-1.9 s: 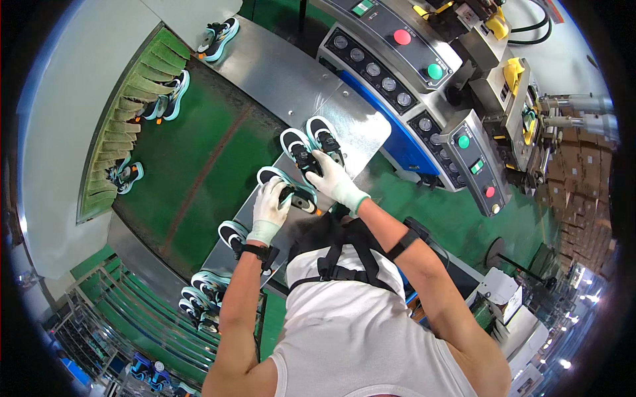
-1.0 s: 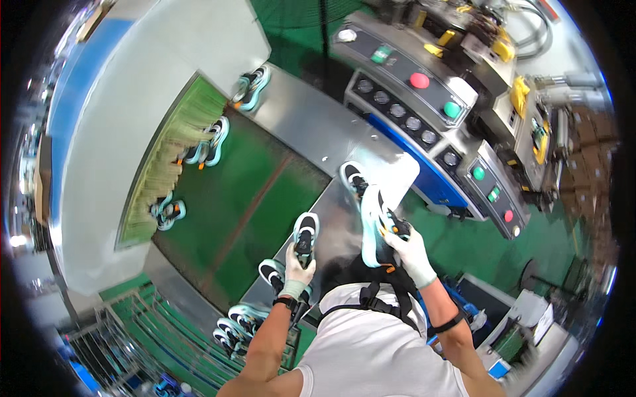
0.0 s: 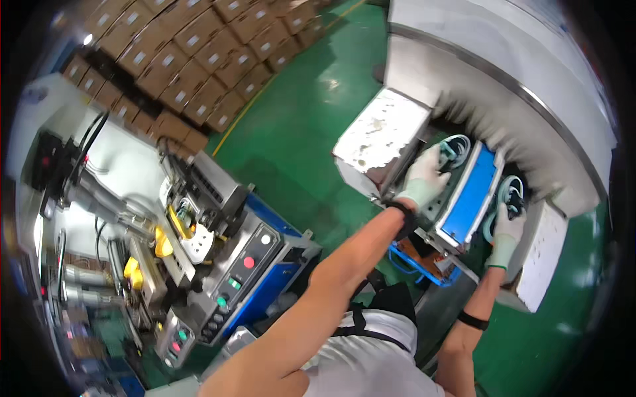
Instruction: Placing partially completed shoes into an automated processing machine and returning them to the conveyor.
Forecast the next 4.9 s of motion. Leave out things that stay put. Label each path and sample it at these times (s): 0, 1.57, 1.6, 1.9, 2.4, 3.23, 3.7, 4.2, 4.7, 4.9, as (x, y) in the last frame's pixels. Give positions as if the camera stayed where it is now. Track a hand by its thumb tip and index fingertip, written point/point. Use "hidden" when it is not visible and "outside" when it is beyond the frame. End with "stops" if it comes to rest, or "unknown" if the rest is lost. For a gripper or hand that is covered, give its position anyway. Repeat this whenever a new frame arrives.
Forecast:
black and mint sneaker: (449, 155) hidden hidden hidden hidden (456, 120) stops
black and mint sneaker: (508, 203) hidden hidden hidden hidden (511, 165) stops
black and mint sneaker: hidden outside outside outside outside (207, 261) (197, 236) (190, 191) (178, 223) (173, 240)
black and mint sneaker: hidden hidden hidden hidden hidden (188, 210) (185, 220) (230, 369) (284, 389) (277, 385)
left hand: (447, 174)/(437, 143) outside outside outside outside (188, 213)/(177, 214) (175, 229)/(181, 230) (245, 387)/(246, 385) (299, 376)/(300, 390) outside
right hand: (503, 204)/(519, 204) (325, 285)/(327, 283) (319, 286)/(322, 287) (270, 351)/(267, 343) outside (240, 274)/(240, 260) (225, 243)/(225, 232) (198, 194)/(205, 192) (182, 246)/(173, 230) (232, 283)/(213, 277)

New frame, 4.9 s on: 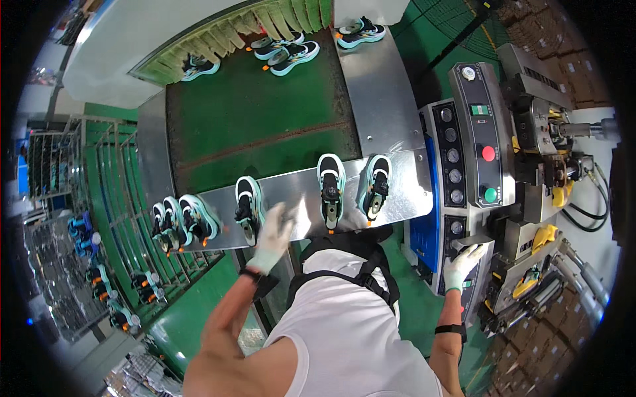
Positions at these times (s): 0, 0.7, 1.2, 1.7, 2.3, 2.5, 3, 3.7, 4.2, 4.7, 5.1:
black and mint sneaker: (248, 208) (288, 176) (435, 331) outside outside outside hidden hidden hidden hidden hidden
black and mint sneaker: (331, 189) (338, 187) (416, 350) outside outside hidden hidden hidden hidden hidden hidden
black and mint sneaker: (273, 45) (273, 45) (273, 45) (273, 45) (273, 45) (273, 45) (275, 52) (403, 175) (514, 261) (530, 270) (558, 173)
black and mint sneaker: hidden (539, 133) (539, 133) (539, 133) (539, 133) (539, 133) (539, 133) (539, 133) (542, 135) (521, 119) (497, 110)
left hand: (292, 225)/(281, 206) (282, 196)/(273, 185) (403, 319)/(419, 302) outside (387, 352)/(392, 350) (411, 233)/(416, 226) (286, 58)/(277, 45) (397, 178)/(403, 156) (541, 147)/(548, 134) (531, 125)/(535, 112) (497, 115)/(504, 93)
right hand: (462, 249)/(483, 242) (337, 186)/(356, 179) (406, 353)/(409, 350) outside outside (399, 317)/(410, 310) (400, 306)/(402, 305) (424, 189)/(398, 188) (514, 275)/(509, 249) (527, 295)/(521, 265) (555, 181)/(548, 168)

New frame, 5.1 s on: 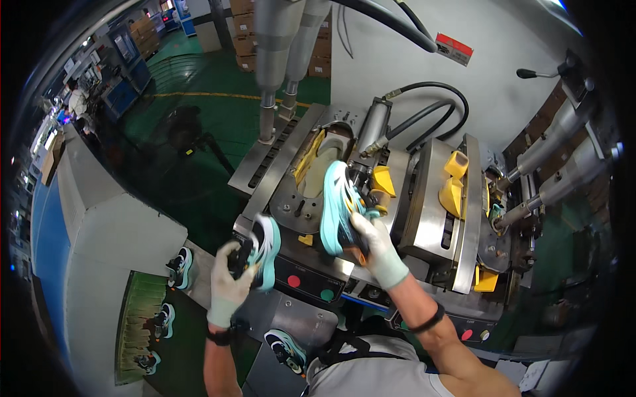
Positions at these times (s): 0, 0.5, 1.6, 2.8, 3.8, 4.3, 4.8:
black and mint sneaker: (285, 350) (285, 350) (285, 350) (288, 350) (269, 339) stops
black and mint sneaker: (346, 210) (341, 153) (319, 153) stops
black and mint sneaker: (256, 253) (259, 342) (193, 278) stops
black and mint sneaker: (148, 362) (148, 362) (148, 362) (148, 362) (152, 363) (239, 384) (387, 371)
left hand: (252, 268)/(238, 247) (265, 353)/(249, 347) (251, 354)/(239, 345) (286, 341)/(285, 335) (150, 363)/(147, 363) (244, 380)/(241, 375) (389, 359)/(405, 345)
right hand: (355, 216)/(346, 205) (331, 149)/(336, 152) (326, 310)/(332, 282) (293, 369)/(298, 347) (366, 364)/(377, 349) (269, 395)/(262, 372) (395, 377)/(388, 362)

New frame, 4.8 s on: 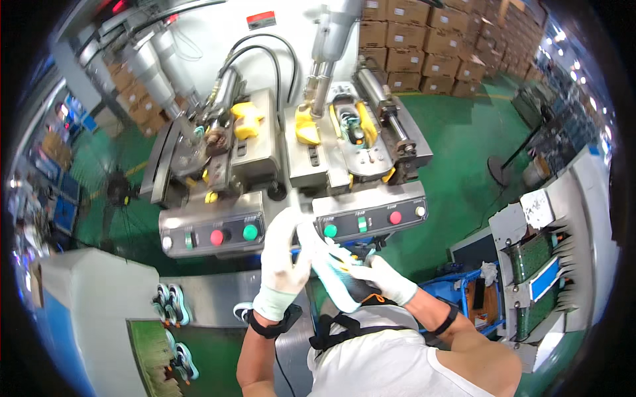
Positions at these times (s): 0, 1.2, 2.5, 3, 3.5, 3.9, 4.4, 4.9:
black and mint sneaker: (351, 127) (362, 123) (274, 292) stops
black and mint sneaker: (185, 362) (185, 362) (185, 361) (223, 361) (270, 330) (290, 244) (306, 207) (295, 206)
black and mint sneaker: (329, 264) (328, 189) hidden hidden (357, 102) stops
left hand: (306, 242)/(298, 216) (301, 226)/(295, 213) (190, 365)/(178, 366) (224, 360)/(215, 360) (253, 330)/(239, 305) (228, 259)/(215, 246) (240, 251)/(230, 241) (227, 263)/(214, 253)
right hand: (350, 271)/(341, 264) (361, 124)/(362, 124) (329, 280)/(323, 254) (347, 297)/(349, 277) (277, 302)/(269, 313) (316, 228)/(288, 231) (332, 203)/(304, 208) (326, 200)/(305, 202)

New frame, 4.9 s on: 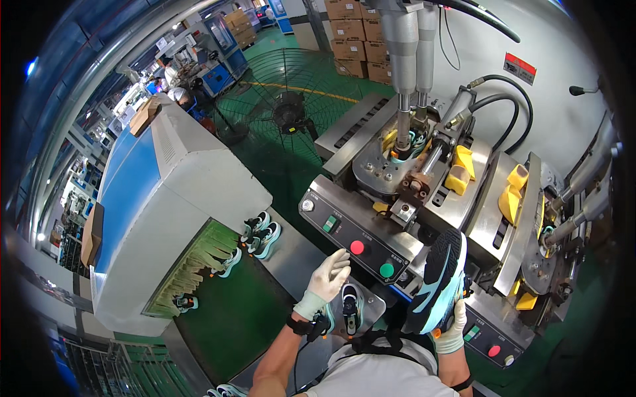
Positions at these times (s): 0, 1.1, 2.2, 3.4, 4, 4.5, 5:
black and mint sneaker: (321, 321) (321, 321) (321, 321) (324, 303) (319, 308) stops
black and mint sneaker: (439, 283) (471, 269) (411, 156) (382, 170) hidden hidden hidden
black and mint sneaker: (410, 142) (405, 151) (283, 336) (294, 333) (287, 333) (277, 246) (276, 249)
left hand: (347, 270)/(343, 251) (402, 165)/(397, 152) (294, 342)/(280, 341) (305, 345)/(291, 333) (297, 346)/(283, 334) (278, 253)/(272, 242) (192, 296)/(187, 293)
right hand: (462, 303)/(447, 284) (447, 312)/(454, 293) (415, 156)/(418, 158) (331, 318)/(344, 299) (364, 351)/(380, 335) outside outside

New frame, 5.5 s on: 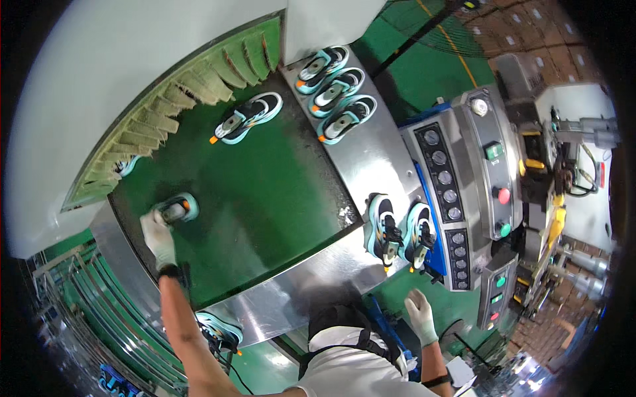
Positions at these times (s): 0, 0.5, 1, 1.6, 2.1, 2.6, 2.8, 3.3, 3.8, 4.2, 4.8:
black and mint sneaker: hidden (534, 260) (534, 260) (534, 260) (534, 260) (521, 239) (529, 248) (468, 282) (304, 267) (326, 260) (327, 251)
black and mint sneaker: (174, 209) (429, 317) (478, 321) (473, 327) (522, 320) (497, 335) (502, 325) (522, 241) (525, 236) hidden hidden
left hand: (157, 213)/(156, 211) (408, 266)/(412, 262) (468, 297)/(468, 277) (467, 291)/(464, 289) (508, 326)/(516, 321) (518, 239)/(523, 226) (530, 240)/(524, 239) (458, 293)/(453, 286) (305, 285)/(289, 274) (333, 298)/(308, 289) (285, 335)/(269, 335)
right hand: (407, 301)/(414, 290) (416, 311)/(418, 286) (464, 305)/(461, 287) (463, 329)/(460, 305) (502, 328)/(500, 316) (486, 347)/(489, 336) (492, 336)/(494, 327) (518, 239)/(517, 243) (521, 237)/(527, 233) (461, 257)/(480, 239) (324, 257)/(324, 230)

